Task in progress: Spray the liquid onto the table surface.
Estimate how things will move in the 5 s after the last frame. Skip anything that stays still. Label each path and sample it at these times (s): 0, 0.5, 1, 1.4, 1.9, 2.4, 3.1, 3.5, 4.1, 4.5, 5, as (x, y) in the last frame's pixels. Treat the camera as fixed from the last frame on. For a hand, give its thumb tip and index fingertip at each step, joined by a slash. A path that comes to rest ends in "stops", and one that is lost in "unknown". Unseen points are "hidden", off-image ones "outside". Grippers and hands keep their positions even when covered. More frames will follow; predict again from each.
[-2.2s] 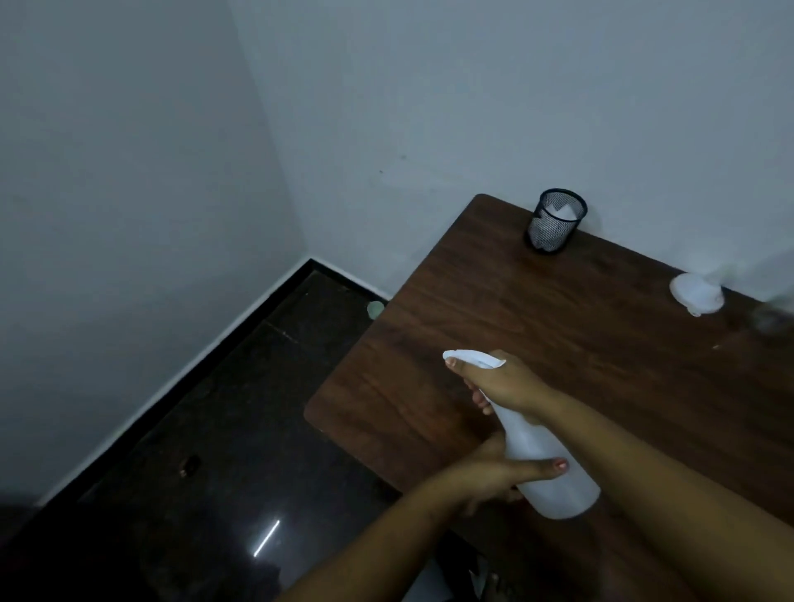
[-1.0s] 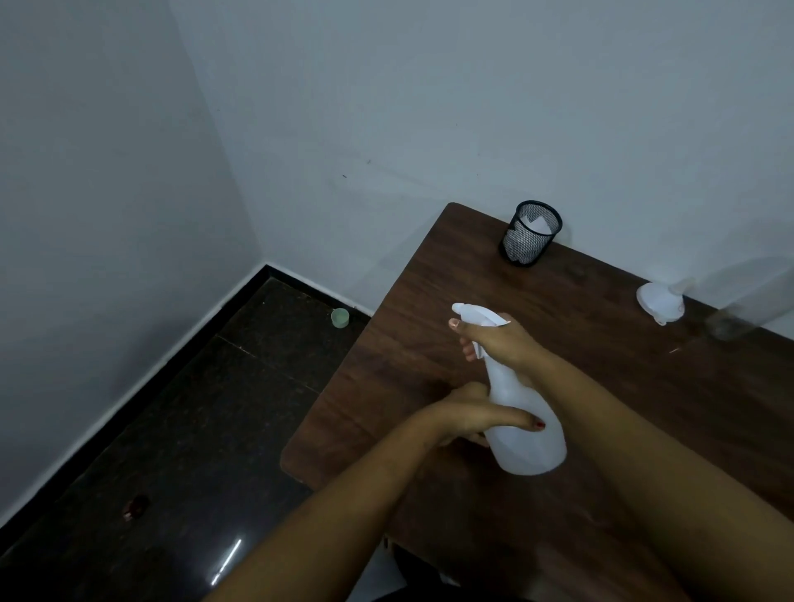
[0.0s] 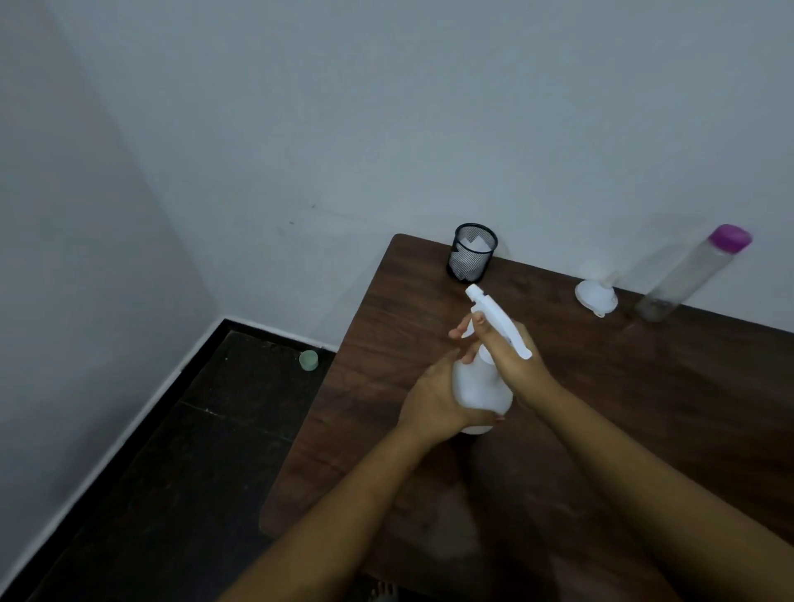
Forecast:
white spray bottle: (483, 379) (516, 355) (496, 401) (473, 421) (480, 426) (472, 428) (477, 433) (480, 439) stops
small white nozzle cap: (474, 292) (530, 250) (452, 294) (419, 328) (408, 348) (418, 334) (427, 335) (431, 342) stops
left hand: (503, 414)/(469, 350) (465, 362)/(436, 317) (400, 332)/(406, 330) (451, 427)/(472, 420) (468, 427)/(483, 423) (412, 335)/(420, 324) (431, 349)/(443, 330) (429, 320)/(442, 343) (432, 330)/(451, 349) (439, 345)/(451, 333) (437, 341)/(450, 352)
right hand: (471, 314)/(461, 329) (520, 276)/(512, 285) (455, 304)/(446, 323) (414, 340)/(420, 349) (407, 348)/(418, 369) (422, 332)/(411, 343) (434, 330)/(419, 334) (432, 336)/(415, 344) (435, 333)/(416, 335) (439, 334)/(421, 349) (437, 335)/(422, 356)

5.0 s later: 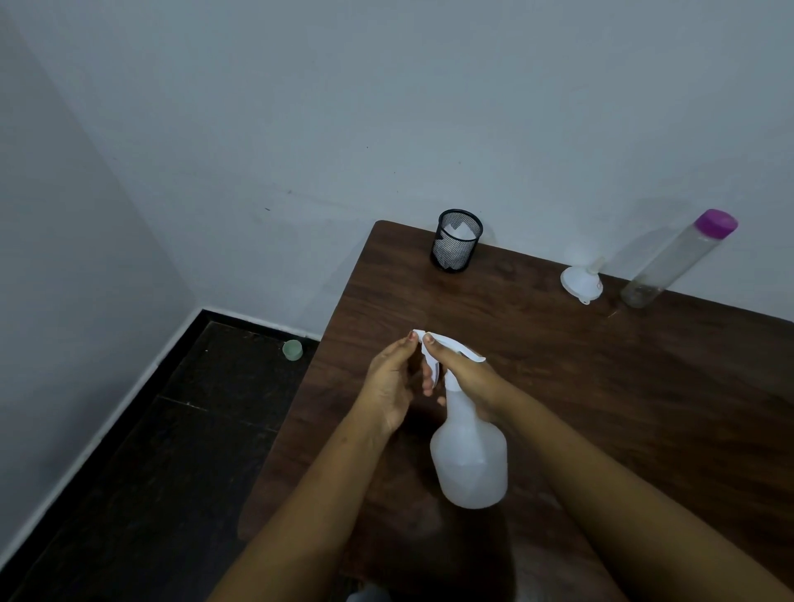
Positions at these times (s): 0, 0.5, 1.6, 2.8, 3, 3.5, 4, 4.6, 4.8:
white spray bottle: (466, 441) (462, 445) (465, 427) (470, 423) (471, 424) (467, 429) (472, 436) stops
small white nozzle cap: (418, 334) (400, 346) (392, 340) (400, 337) (400, 337) (411, 331) (418, 335) (429, 333) (413, 337)
left hand: (422, 336)/(435, 347) (385, 303)/(430, 346) (497, 446)/(474, 394) (502, 445)/(478, 390) (502, 446)/(478, 388) (431, 385)/(435, 373) (413, 338)/(428, 332) (423, 334)/(441, 337) (412, 341)/(434, 350)
right hand: (422, 330)/(406, 353) (406, 342)/(392, 356) (392, 338)/(401, 366) (399, 354)/(401, 358) (398, 354)/(397, 352) (407, 354)/(401, 330) (420, 358)/(417, 366) (435, 353)/(431, 365) (415, 346)/(413, 364)

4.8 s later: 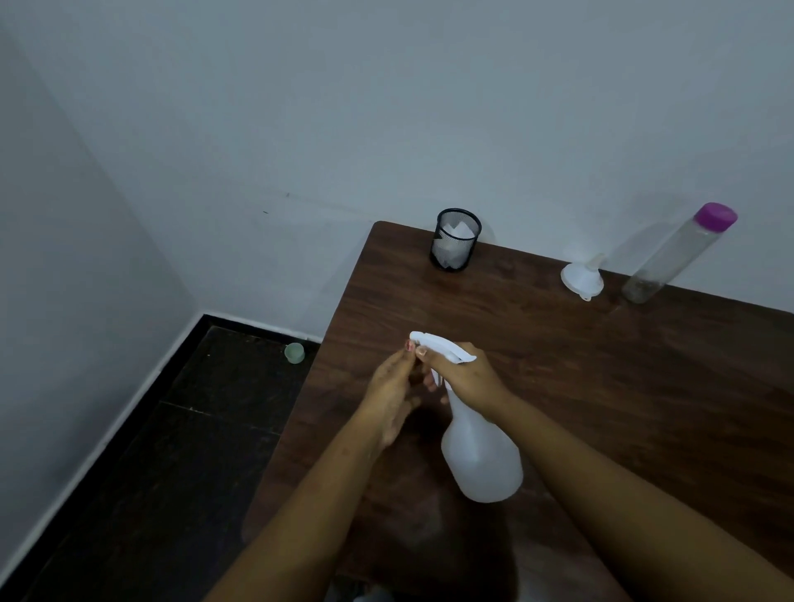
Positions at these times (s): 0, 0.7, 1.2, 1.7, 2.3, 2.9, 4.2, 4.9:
white spray bottle: (475, 438) (468, 433) (462, 412) (431, 385) (429, 385) (431, 388) (442, 408) (467, 418)
small white nozzle cap: (416, 336) (398, 345) (409, 319) (414, 309) (409, 308) (412, 312) (427, 312) (413, 323)
left hand: (415, 341)/(437, 349) (496, 446)/(481, 410) (491, 428)/(468, 381) (438, 398)/(444, 371) (438, 400)/(442, 373) (439, 402)/(441, 373) (452, 417)/(451, 390) (484, 418)/(471, 393)
right hand: (418, 346)/(415, 364) (397, 346)/(409, 371) (406, 339)/(407, 338) (438, 312)/(439, 293) (399, 306)/(397, 322) (438, 331)/(398, 324) (401, 384)/(408, 315) (407, 357)/(414, 364)

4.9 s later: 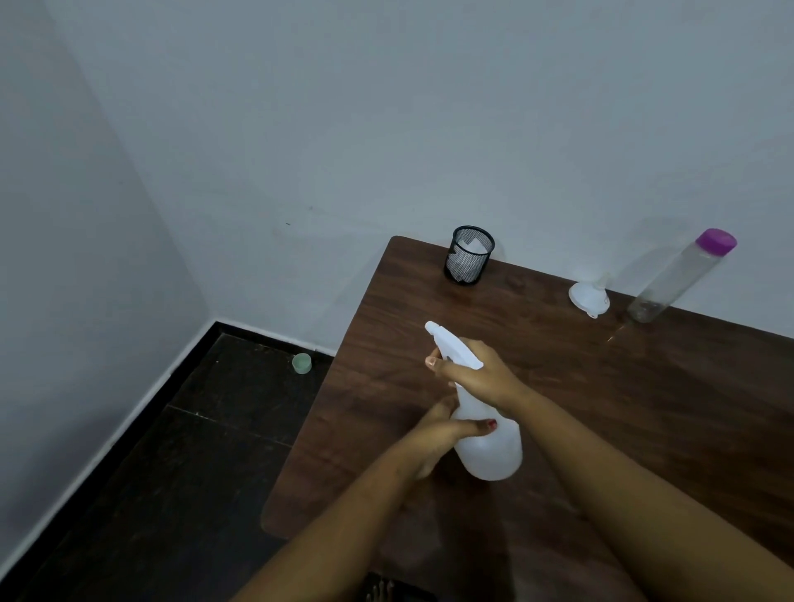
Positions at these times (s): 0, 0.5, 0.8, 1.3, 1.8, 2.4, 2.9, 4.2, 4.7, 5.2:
white spray bottle: (480, 417) (495, 437) (498, 436) (500, 432) (501, 439) (495, 439) (498, 437) (490, 439) (488, 433) (497, 433)
small white nozzle cap: (431, 326) (433, 346) (433, 344) (435, 344) (438, 345) (428, 350) (435, 346) (431, 346) (427, 343) (440, 337)
left hand: (496, 418)/(483, 397) (510, 432)/(508, 420) (512, 428)/(509, 416) (514, 427)/(510, 411) (417, 358)/(426, 322) (425, 351)/(429, 348) (424, 347)/(438, 335) (516, 455)/(500, 423) (514, 450)/(496, 417) (519, 453)/(504, 415)

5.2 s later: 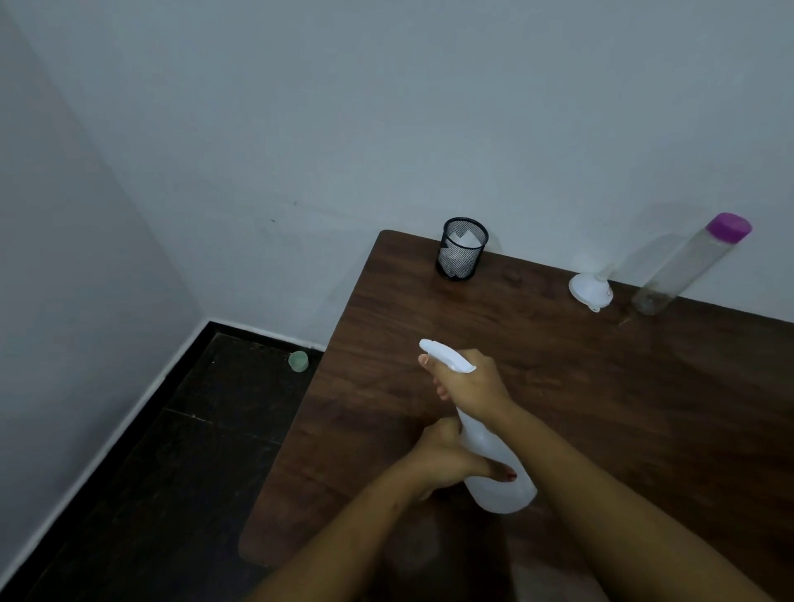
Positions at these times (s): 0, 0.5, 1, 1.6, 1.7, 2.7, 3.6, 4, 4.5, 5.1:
white spray bottle: (489, 447) (496, 449) (498, 446) (514, 459) (517, 461) (517, 470) (514, 469) (514, 471) (514, 467) (513, 463)
small white nozzle cap: (426, 344) (440, 342) (445, 339) (474, 358) (479, 360) (486, 364) (471, 357) (457, 345) (465, 343) (482, 335)
left hand: (512, 469)/(497, 426) (522, 478)/(509, 432) (519, 467)/(505, 415) (469, 345)/(485, 349) (472, 349)/(488, 354) (481, 358)/(494, 367) (465, 347)/(477, 358) (449, 335)/(463, 345) (455, 336)/(468, 342) (475, 325)/(487, 339)
right hand: (420, 355)/(427, 371) (435, 359)/(441, 374) (435, 364)/(439, 371) (467, 383)/(461, 383) (471, 386)/(465, 386) (473, 397)/(469, 398) (470, 397)/(464, 390) (472, 386)/(474, 396) (470, 384)/(467, 392) (491, 373)/(487, 386)

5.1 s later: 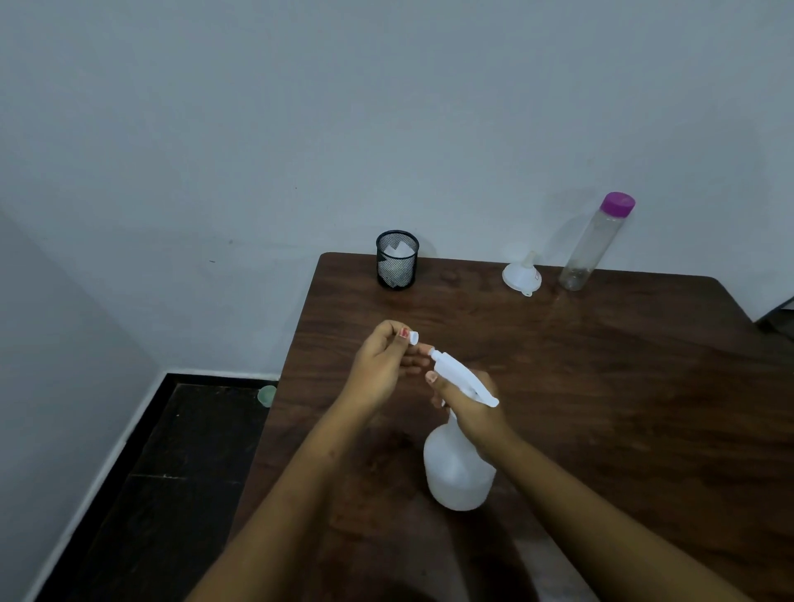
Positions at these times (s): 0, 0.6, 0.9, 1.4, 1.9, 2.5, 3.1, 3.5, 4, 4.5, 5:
white spray bottle: (459, 449) (462, 441) (470, 439) (461, 439) (456, 447) (454, 450) (441, 447) (434, 439) (445, 442) stops
small white nozzle cap: (413, 338) (434, 344) (435, 338) (428, 338) (421, 342) (410, 348) (367, 353) (370, 346) (367, 358) (369, 361) (376, 355)
left hand: (406, 329)/(418, 340) (428, 335)/(435, 344) (430, 344)/(445, 331) (428, 319)/(429, 327) (419, 348)/(428, 338) (387, 364)/(406, 365) (479, 462)/(444, 413) (471, 457)/(439, 416) (480, 458)/(457, 425) (480, 460)/(461, 426) (478, 458)/(464, 425)
right hand: (428, 371)/(426, 383) (425, 367)/(426, 378) (431, 360)/(428, 362) (421, 358)/(418, 366) (415, 366)/(419, 359) (410, 373)/(412, 373) (365, 363)/(373, 385) (365, 364)/(377, 382) (361, 382)/(367, 379) (362, 389)/(365, 369) (372, 379)/(380, 361)

